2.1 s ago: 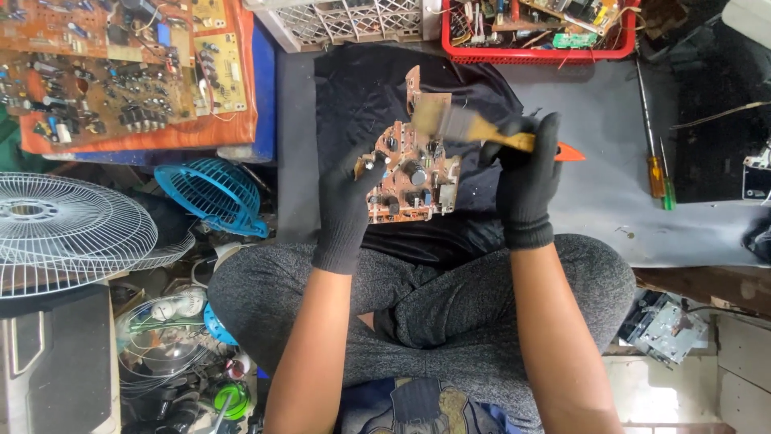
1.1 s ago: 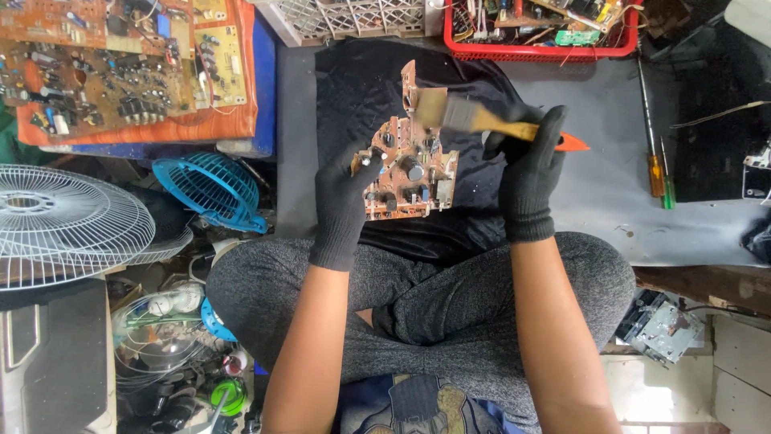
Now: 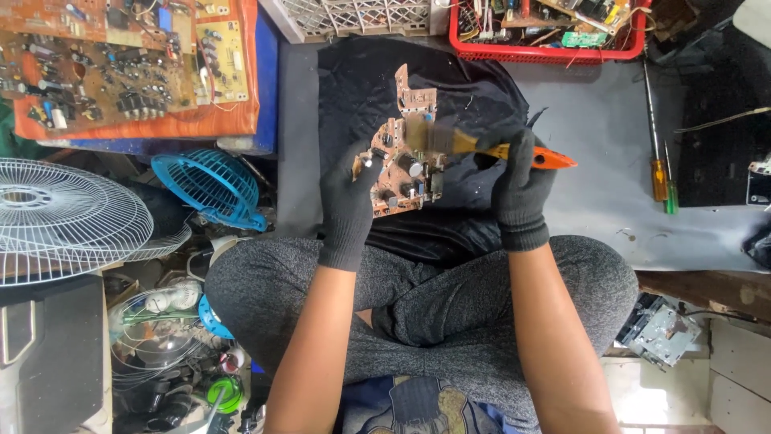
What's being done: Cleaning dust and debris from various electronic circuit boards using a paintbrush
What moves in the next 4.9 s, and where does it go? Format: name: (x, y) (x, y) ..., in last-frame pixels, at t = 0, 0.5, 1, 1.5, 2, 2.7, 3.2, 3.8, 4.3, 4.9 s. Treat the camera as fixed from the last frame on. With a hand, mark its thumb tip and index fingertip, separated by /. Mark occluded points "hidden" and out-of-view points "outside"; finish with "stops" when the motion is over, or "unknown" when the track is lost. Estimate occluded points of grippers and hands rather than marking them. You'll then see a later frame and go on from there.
broken brown circuit board: (404, 154) (405, 153) (405, 151) (405, 152) (398, 150) (402, 153) (402, 147) (414, 146) (413, 134) (419, 136)
paintbrush with orange-tipped handle: (488, 147) (488, 150) (499, 134) (502, 152) (508, 143) (491, 134) (477, 147) (488, 117) (479, 136) (483, 139)
left hand: (382, 152)/(375, 144) (384, 157)/(374, 142) (379, 155)/(370, 142) (375, 152)/(363, 140) (373, 147)/(355, 139) (378, 152)/(362, 142) (378, 150)/(364, 142) (377, 160)/(381, 145) (377, 155)/(375, 136) (388, 159)/(384, 145)
right hand: (510, 125)/(485, 135) (507, 125)/(487, 145) (539, 119)/(503, 137) (559, 116)/(510, 139) (570, 115)/(526, 134) (528, 123)/(502, 125) (485, 124)/(478, 130) (511, 116)/(494, 104) (474, 129)/(474, 120) (470, 163)/(472, 122)

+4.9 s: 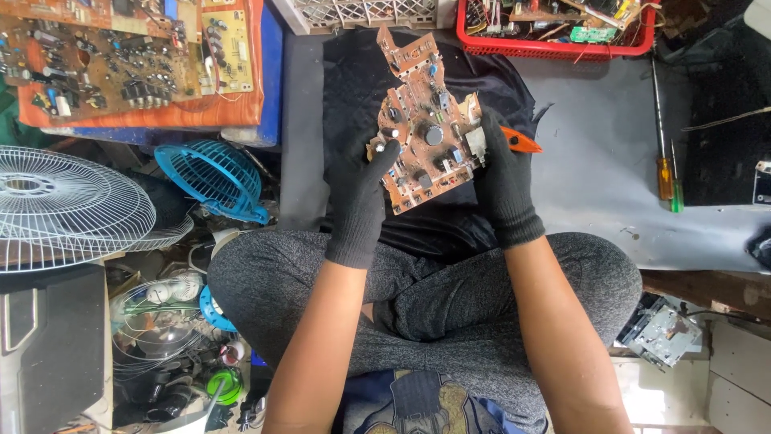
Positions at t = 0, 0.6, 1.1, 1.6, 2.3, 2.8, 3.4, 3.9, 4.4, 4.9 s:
broken brown circuit board: (426, 125) (426, 130) (408, 121) stops
paintbrush with orange-tipped handle: (492, 129) (493, 128) (518, 104) (455, 144) (452, 175) (443, 173) (421, 167) (415, 165) (426, 160) (475, 124)
left hand: (396, 148)/(392, 134) (402, 155)/(383, 138) (381, 136)/(360, 125) (390, 134)/(363, 127) (384, 154)/(373, 128) (396, 143)/(377, 130) (400, 142)/(382, 138) (390, 129)/(375, 124) (389, 148)/(386, 127) (386, 149)/(385, 126)
right hand: (477, 154)/(480, 112) (480, 136)/(478, 113) (529, 97)/(516, 93) (463, 139)/(443, 153) (456, 167)/(445, 190) (433, 169)/(439, 179) (412, 179)/(415, 165) (409, 173)/(416, 169) (419, 167)/(425, 162) (476, 105)/(458, 128)

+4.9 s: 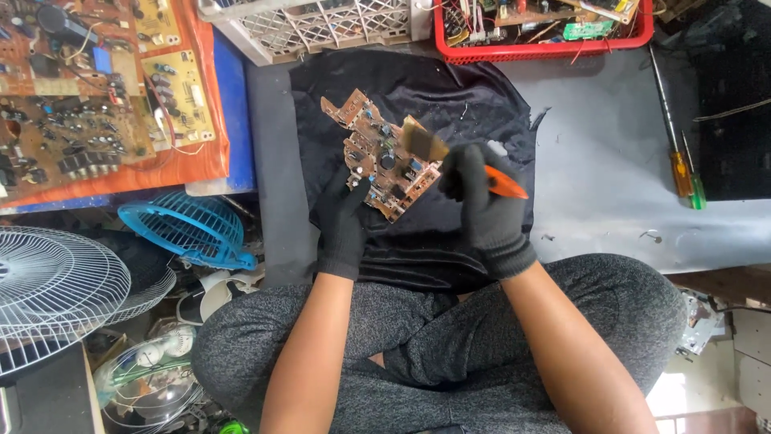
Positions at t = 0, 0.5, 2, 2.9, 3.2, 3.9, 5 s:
paintbrush with orange-tipped handle: (463, 164) (455, 153) (469, 143) (461, 159) (453, 169) stops
left hand: (365, 186)/(361, 159) (373, 182)/(345, 157) (365, 186)/(360, 159) stops
right hand: (461, 143)/(444, 168) (442, 151)/(441, 149) (454, 138)/(444, 153) (460, 148)/(447, 157) (441, 151)/(439, 161) (444, 149)/(439, 166) (439, 147)/(435, 175)

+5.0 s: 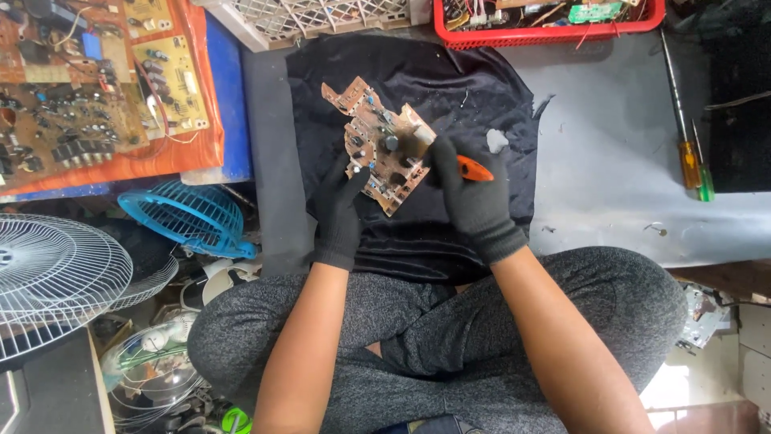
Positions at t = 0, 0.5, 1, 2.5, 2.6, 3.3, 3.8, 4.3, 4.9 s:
broken brown circuit board: (384, 141) (386, 143) (386, 141) (391, 140) (383, 148) (381, 148) (387, 132) (399, 136) (398, 140)
paintbrush with orange-tipped handle: (443, 159) (453, 154) (454, 143) (441, 162) (445, 165) (442, 160) (463, 144) (470, 137) (467, 137)
left hand: (361, 176)/(354, 145) (359, 177)/(353, 146) (358, 176)/(352, 147) (359, 171)/(351, 145) (352, 165)/(333, 149) (364, 164)/(338, 148) (353, 149)/(322, 121) (362, 162)/(346, 112) (373, 159)/(343, 125)
right hand: (431, 137)/(427, 165) (442, 134)/(436, 163) (444, 130)/(434, 147) (427, 145)/(429, 154) (438, 145)/(429, 159) (443, 148)/(432, 161) (461, 155)/(443, 155) (454, 140)/(462, 141) (452, 141)/(459, 146)

